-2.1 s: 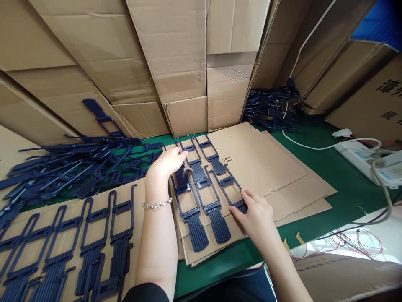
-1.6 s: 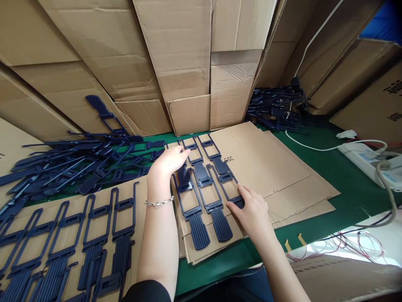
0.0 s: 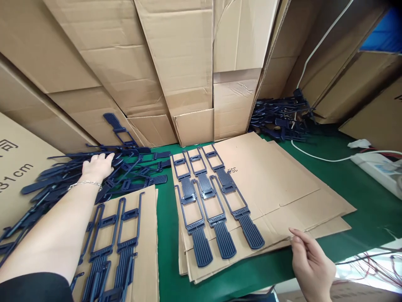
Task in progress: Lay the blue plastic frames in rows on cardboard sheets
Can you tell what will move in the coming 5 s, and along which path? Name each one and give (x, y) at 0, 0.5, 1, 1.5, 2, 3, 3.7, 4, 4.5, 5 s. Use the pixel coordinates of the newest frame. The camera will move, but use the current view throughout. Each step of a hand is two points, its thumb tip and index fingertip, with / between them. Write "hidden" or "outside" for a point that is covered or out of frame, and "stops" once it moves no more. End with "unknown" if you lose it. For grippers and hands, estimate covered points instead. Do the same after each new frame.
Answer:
blue plastic frame with ribbed paddle: hidden hidden hidden (83, 138) (125, 152) (327, 218) outside (360, 184) (283, 143) (259, 165)
blue plastic frame with ribbed paddle: hidden hidden hidden hidden hidden (292, 222) (302, 228) (271, 199) (91, 97) (120, 114)
blue plastic frame with ribbed paddle: hidden hidden hidden hidden hidden (288, 236) (291, 240) (259, 214) (109, 114) (131, 124)
left hand: (117, 166)/(117, 155) (118, 161)/(118, 153) (108, 150)/(102, 151) (99, 139)/(77, 148) unknown
right hand: (295, 237)/(291, 233) (295, 234)/(292, 231) (296, 235)/(292, 230) (296, 235)/(291, 229) (296, 237)/(290, 230) (296, 229)/(275, 226) (302, 239)/(301, 206) (319, 190)/(297, 182) (264, 154)/(264, 160) (257, 172)/(263, 170)

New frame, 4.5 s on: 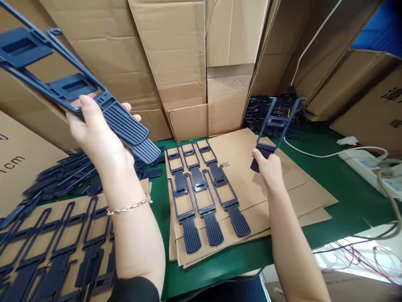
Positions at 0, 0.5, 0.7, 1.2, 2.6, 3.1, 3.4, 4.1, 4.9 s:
blue plastic frame with ribbed paddle: (271, 138) (250, 161) (248, 161) (235, 158) (226, 156) stops
blue plastic frame with ribbed paddle: (79, 88) (109, 106) (124, 104) (142, 109) hidden hidden hidden (221, 147) (234, 160)
blue plastic frame with ribbed paddle: (97, 105) (121, 117) (135, 119) (150, 123) hidden hidden hidden (216, 153) (220, 162)
left hand: (87, 100)/(94, 100) (116, 114)/(115, 116) (132, 115)/(130, 117) (150, 118)/(149, 120) unknown
right hand: (253, 149)/(254, 156) (247, 167)/(254, 166) (248, 168)/(257, 162) (237, 170)/(239, 162) (234, 172)/(230, 160) (233, 171)/(230, 160) (232, 171)/(230, 160) (206, 176)/(210, 163) (219, 166)/(223, 158)

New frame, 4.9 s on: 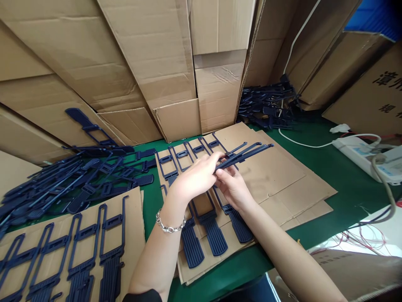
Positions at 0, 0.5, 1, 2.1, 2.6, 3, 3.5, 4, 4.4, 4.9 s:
blue plastic frame with ribbed paddle: (232, 161) (257, 153) (265, 196) (234, 211) (234, 210) (234, 210) (264, 193) (258, 197) (250, 195) (249, 192)
blue plastic frame with ribbed paddle: (217, 164) (212, 157) (166, 149) (163, 152) (163, 153) (164, 154) (162, 154) (161, 157) (163, 157) (158, 160)
left hand: (214, 173)/(226, 157) (220, 173)/(219, 147) (179, 158)/(172, 140) (177, 161)/(170, 145) (178, 162)/(172, 146) (178, 162)/(173, 147) (175, 163)/(171, 149) (177, 163)/(175, 152) (178, 163)/(176, 154) (173, 160)/(174, 151)
right hand: (217, 170)/(220, 160) (251, 157)/(248, 149) (246, 209)/(259, 184) (235, 227)/(237, 200) (234, 225)/(238, 198) (232, 225)/(236, 198) (249, 195)/(270, 179) (251, 198)/(262, 186) (243, 194)/(253, 188) (241, 193)/(251, 187)

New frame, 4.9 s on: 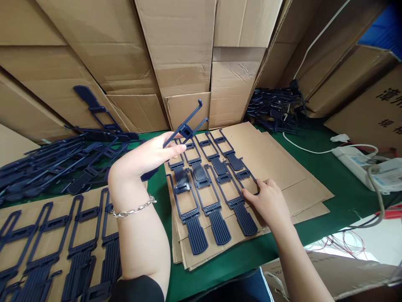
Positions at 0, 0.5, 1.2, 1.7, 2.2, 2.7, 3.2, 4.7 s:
blue plastic frame with ribbed paddle: (174, 144) (180, 147) (222, 134) (251, 145) (245, 146) stops
left hand: (189, 146)/(187, 139) (189, 142)/(190, 147) (228, 132)/(230, 121) (179, 111)/(184, 109) (191, 121)/(193, 119) (187, 118)/(191, 121) (198, 124)/(201, 124) (117, 152)/(118, 149)
right hand: (246, 188)/(254, 183) (244, 187)/(254, 183) (222, 159)/(219, 142) (254, 153)/(253, 152) (247, 153)/(249, 153) (242, 151)/(246, 151) (309, 204)/(308, 196) (299, 231)/(294, 225)

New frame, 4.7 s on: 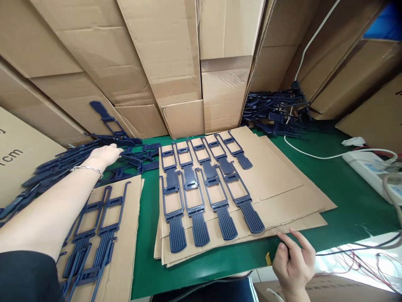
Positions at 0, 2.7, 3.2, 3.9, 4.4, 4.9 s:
bunch of blue plastic frames: (119, 154) hidden (112, 150) (99, 142) (148, 144) (178, 172)
blue plastic frame with ribbed paddle: hidden hidden hidden hidden (161, 152) (199, 193)
right hand: (283, 241)/(278, 235) (284, 244)/(275, 236) (283, 244)/(273, 236) (283, 243)/(274, 236) (288, 243)/(303, 236) (229, 211)/(267, 191)

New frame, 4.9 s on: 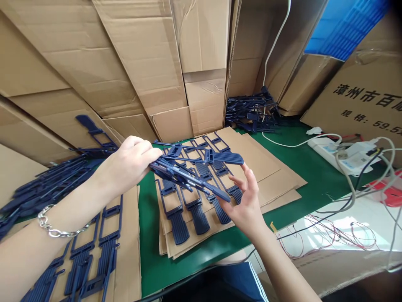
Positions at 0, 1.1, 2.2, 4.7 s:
bunch of blue plastic frames: (176, 168) (179, 175) (172, 178) (140, 147)
blue plastic frame with ribbed paddle: (196, 182) (206, 191) (209, 190) (280, 171)
left hand: (154, 157)/(158, 159) (156, 166)/(168, 163) (160, 170)/(178, 162) (121, 128)/(128, 129)
right hand: (222, 195)/(247, 170) (228, 199)/(225, 179) (225, 198)/(230, 181) (292, 191)/(301, 178)

